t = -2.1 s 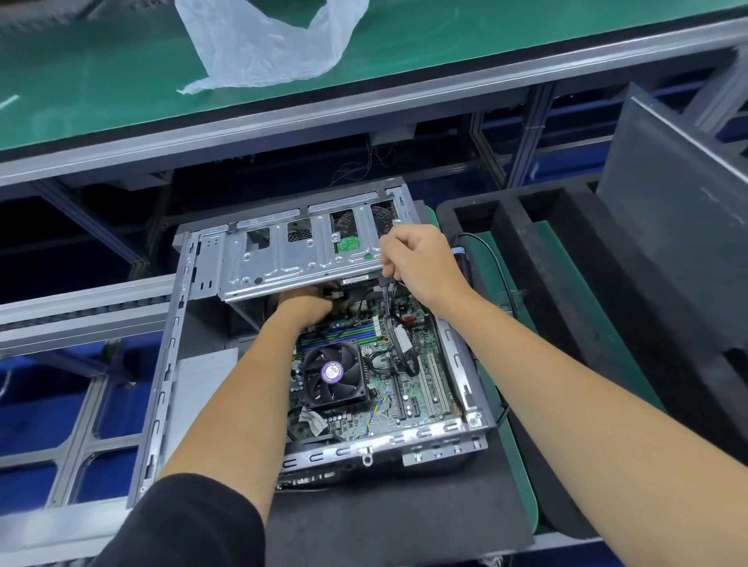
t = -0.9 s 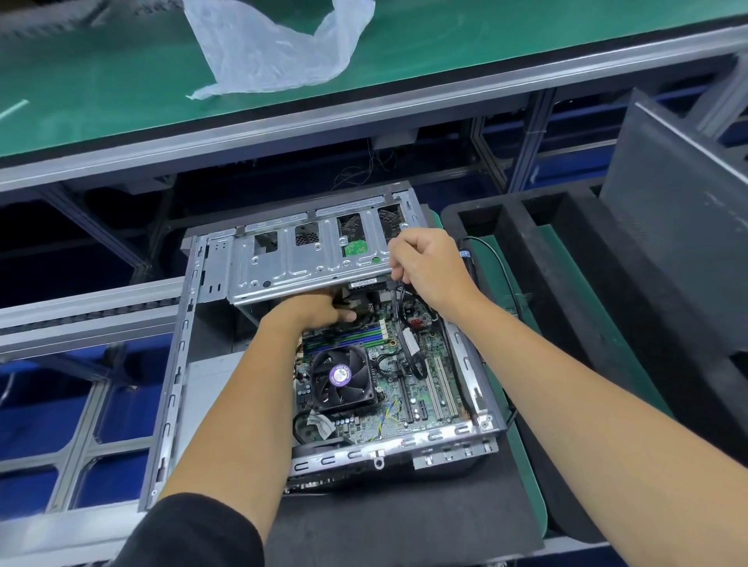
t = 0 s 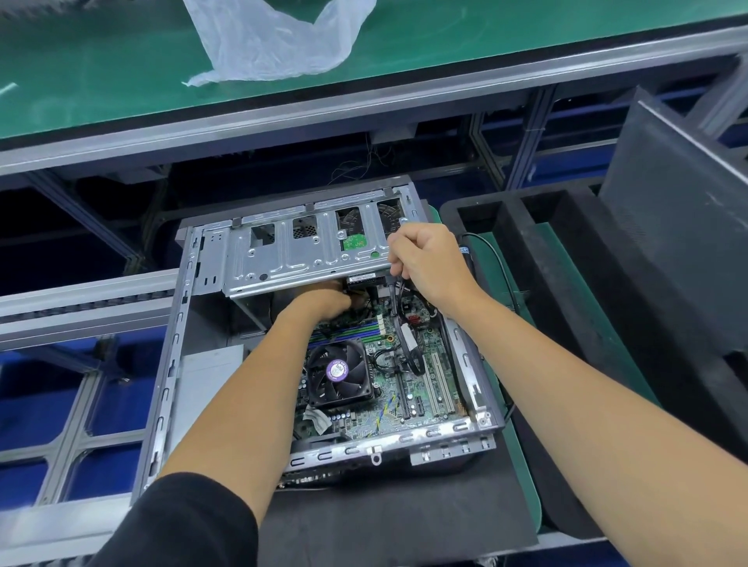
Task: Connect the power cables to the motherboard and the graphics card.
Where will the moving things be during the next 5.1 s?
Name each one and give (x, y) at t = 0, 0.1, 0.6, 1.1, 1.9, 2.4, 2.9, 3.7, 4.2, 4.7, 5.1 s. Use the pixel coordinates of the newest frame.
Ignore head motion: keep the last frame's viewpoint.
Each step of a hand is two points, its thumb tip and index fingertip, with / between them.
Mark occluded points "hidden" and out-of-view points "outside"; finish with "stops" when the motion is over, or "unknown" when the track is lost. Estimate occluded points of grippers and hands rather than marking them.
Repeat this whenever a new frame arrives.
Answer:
black and yellow power cable bundle: (356, 300) (357, 300) (359, 302) (365, 300) (362, 299) (357, 299) (356, 303) (309, 303) (309, 303) (354, 301) (349, 296)
left hand: (350, 298)/(344, 301) (345, 298)/(340, 302) (352, 299)/(346, 304) (363, 294)/(345, 292) (361, 291)/(344, 286) (377, 294)/(364, 286) (345, 290)/(339, 284) (371, 295)/(362, 293) (371, 292)/(372, 299) (337, 286)/(343, 296) (339, 289)/(324, 291)

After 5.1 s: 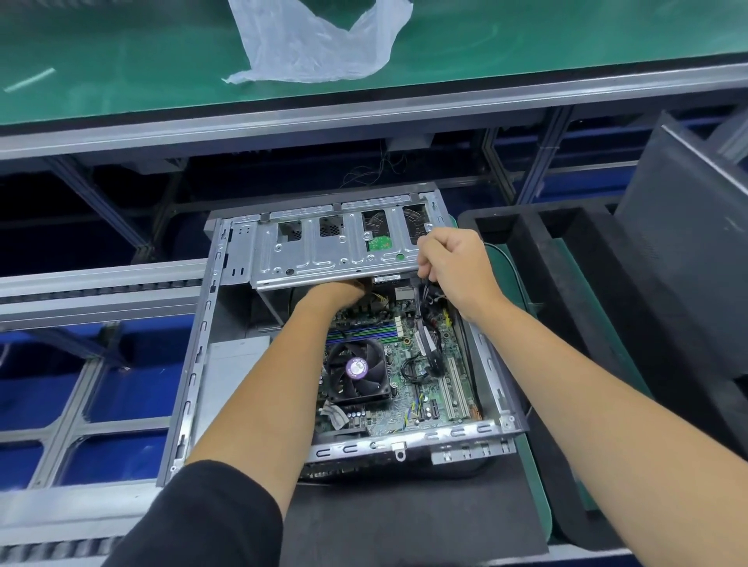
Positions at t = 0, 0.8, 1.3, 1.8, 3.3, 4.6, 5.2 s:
left hand: (360, 288)/(343, 290) (351, 299)/(346, 313) (340, 303)/(338, 310) (353, 306)/(347, 303) (348, 303)/(343, 303) (356, 305)/(352, 312) (376, 302)/(352, 309)

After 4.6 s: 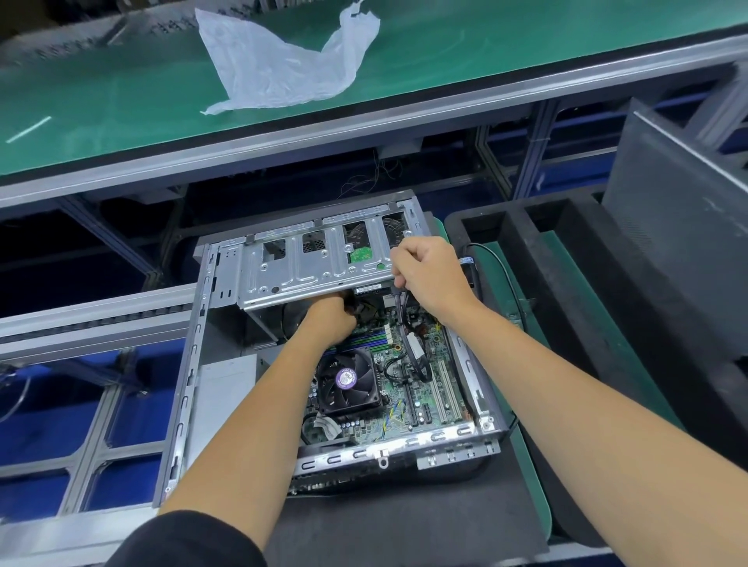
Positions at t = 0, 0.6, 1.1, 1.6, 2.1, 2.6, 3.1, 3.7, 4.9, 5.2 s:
black and yellow power cable bundle: (361, 309) (361, 306) (362, 307) (358, 306) (360, 308) (362, 310) (354, 306) (343, 306) (330, 308) (334, 306)
left hand: (345, 316)/(341, 323) (364, 311)/(340, 321) (351, 313)/(344, 314) (337, 316)/(332, 323) (340, 320)/(342, 317) (342, 316)/(341, 316) (328, 310)/(326, 324) (324, 309)/(316, 314) (321, 332)/(314, 309) (337, 321)/(329, 313)

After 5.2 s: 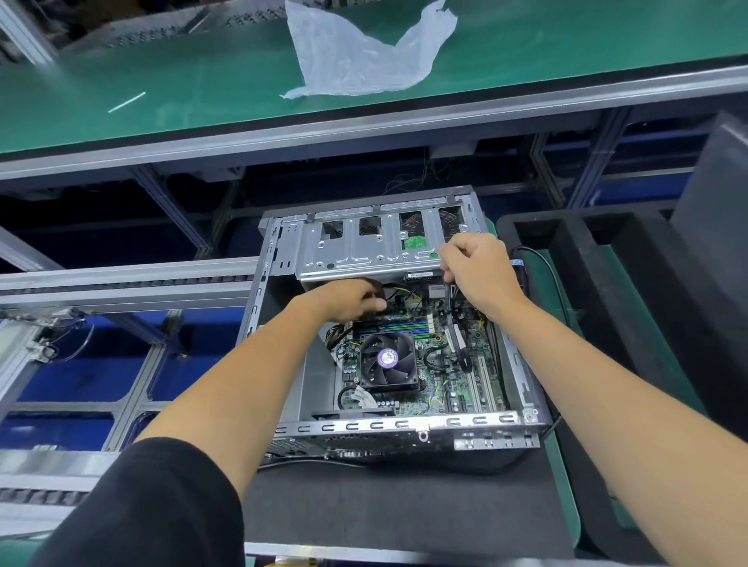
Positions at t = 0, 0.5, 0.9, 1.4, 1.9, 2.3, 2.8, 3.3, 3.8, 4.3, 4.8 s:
black and yellow power cable bundle: (381, 290) (370, 294) (368, 292) (363, 296) (361, 305) (367, 297) (381, 292) (385, 295) (389, 294) (400, 297) (394, 295)
left hand: (383, 304)/(375, 296) (350, 298)/(342, 303) (367, 297)/(347, 295) (356, 301)/(350, 325) (346, 313)/(335, 315) (365, 325)/(348, 309) (364, 304)/(356, 308) (360, 294)/(362, 306) (382, 307)/(364, 293) (385, 309)/(389, 302) (370, 305)/(373, 296)

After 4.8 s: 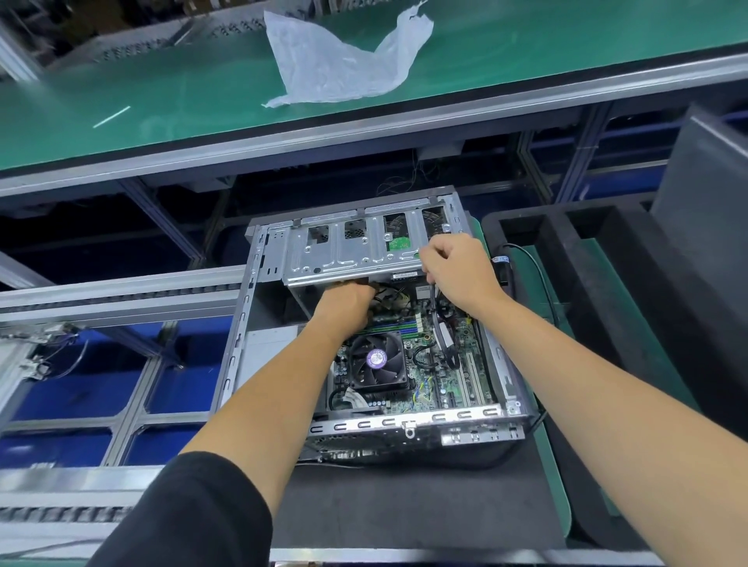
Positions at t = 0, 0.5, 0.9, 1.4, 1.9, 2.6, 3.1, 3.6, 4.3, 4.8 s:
left hand: (358, 306)/(361, 298) (391, 303)/(380, 292) (383, 306)/(373, 298) (382, 310)/(374, 299) (361, 305)/(370, 296) (380, 305)/(383, 308) (386, 324)/(390, 317) (357, 297)/(358, 298) (359, 303)/(366, 300) (361, 297)/(362, 283)

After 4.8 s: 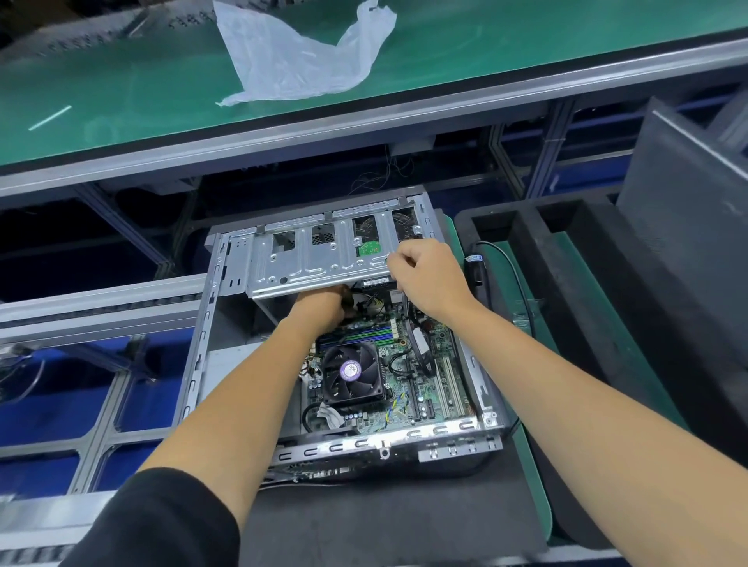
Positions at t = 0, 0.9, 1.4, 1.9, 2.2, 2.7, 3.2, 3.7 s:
black cable bundle with white label: (416, 332) (415, 333) (415, 334) (411, 335) (407, 337) (399, 352) (394, 335) (408, 334)
black and yellow power cable bundle: (352, 302) (363, 301) (361, 299) (363, 302) (353, 305) (311, 307) (318, 299) (318, 299)
left hand: (334, 305)/(335, 290) (344, 295)/(344, 287) (343, 304)/(341, 293) (342, 300)/(337, 296) (347, 323)/(340, 307) (295, 355)/(283, 349) (377, 376)/(377, 380) (396, 401)/(411, 410)
right hand: (396, 257)/(413, 277) (396, 255)/(412, 277) (395, 258)/(411, 278) (396, 262)/(406, 282) (370, 266)/(387, 288) (334, 339)/(332, 350) (358, 301)/(353, 313) (359, 269)/(354, 278)

